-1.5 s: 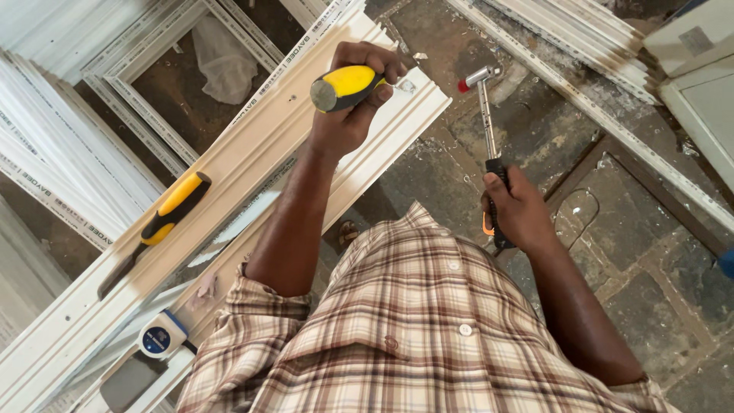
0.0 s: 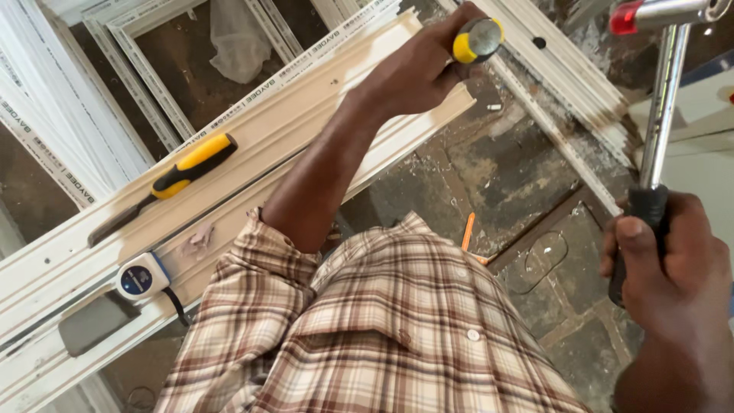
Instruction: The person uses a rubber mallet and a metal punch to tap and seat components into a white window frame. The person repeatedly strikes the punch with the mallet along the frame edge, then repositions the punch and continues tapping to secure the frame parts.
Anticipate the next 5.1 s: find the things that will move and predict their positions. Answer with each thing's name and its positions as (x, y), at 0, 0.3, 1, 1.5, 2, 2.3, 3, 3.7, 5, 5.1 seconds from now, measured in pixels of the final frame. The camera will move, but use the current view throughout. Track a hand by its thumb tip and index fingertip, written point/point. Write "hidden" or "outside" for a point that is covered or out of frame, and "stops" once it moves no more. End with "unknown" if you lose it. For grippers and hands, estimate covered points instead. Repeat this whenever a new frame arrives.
yellow and black chisel with metal end cap: (471, 45) (480, 29) (473, 12) (481, 23) (482, 20) (487, 26) (487, 86) (436, 23) (413, 15) (415, 19)
red-tipped mallet with steel shaft and black grip: (656, 149) (677, 143) (673, 121) (599, 103) (703, 93) (625, 88) (595, 121) (679, 162) (552, 150) (557, 157)
left hand: (483, 68)/(489, 32) (495, 54)/(497, 11) (493, 46)/(486, 20) (499, 47)/(497, 1) (497, 47)/(494, 13) (497, 53)/(498, 16) (485, 85)/(510, 62) (464, 49)/(457, 24) (447, 27)/(439, 7) (449, 30)/(441, 10)
right hand: (630, 217)/(636, 212) (651, 212)/(659, 207) (653, 210)/(677, 203) (641, 200)/(669, 189) (684, 197)/(709, 184) (644, 164)/(687, 160) (621, 188)/(661, 187) (663, 223)/(689, 226) (549, 167)/(542, 181) (555, 174)/(547, 187)

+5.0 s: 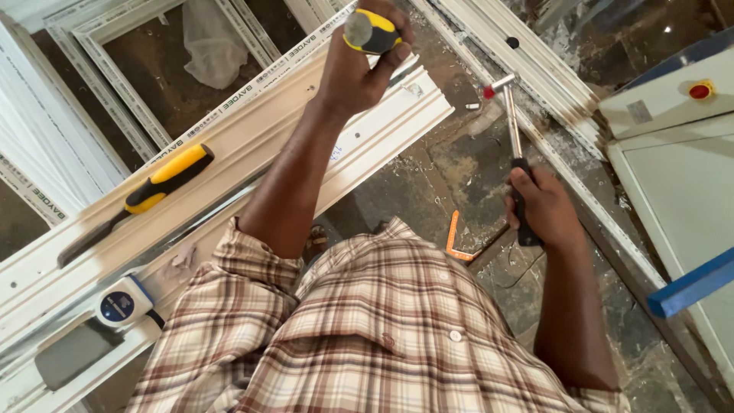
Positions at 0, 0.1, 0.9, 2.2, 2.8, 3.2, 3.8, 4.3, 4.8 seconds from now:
yellow and black chisel with metal end cap: (377, 36) (380, 39) (398, 64) (432, 26) (429, 35) (431, 54) (402, 62) (413, 46) (277, 46)
red-tipped mallet with steel shaft and black grip: (517, 155) (521, 162) (529, 179) (715, 172) (638, 80) (659, 98) (566, 191) (485, 220) (496, 194)
left hand: (410, 46)/(401, 28) (412, 48)/(403, 31) (429, 76)/(423, 62) (450, 53)/outside (443, 59)/(438, 14) (446, 82)/(450, 54) (438, 67)/(421, 39) (442, 57)/(416, 19) (283, 17)/(260, 9)
right hand: (515, 171)/(509, 184) (521, 178)/(514, 190) (528, 196)/(522, 208) (595, 177)/(609, 172) (563, 169)/(595, 144) (616, 189)/(655, 182) (541, 237)/(542, 239) (459, 256)/(466, 258) (493, 235)/(489, 229)

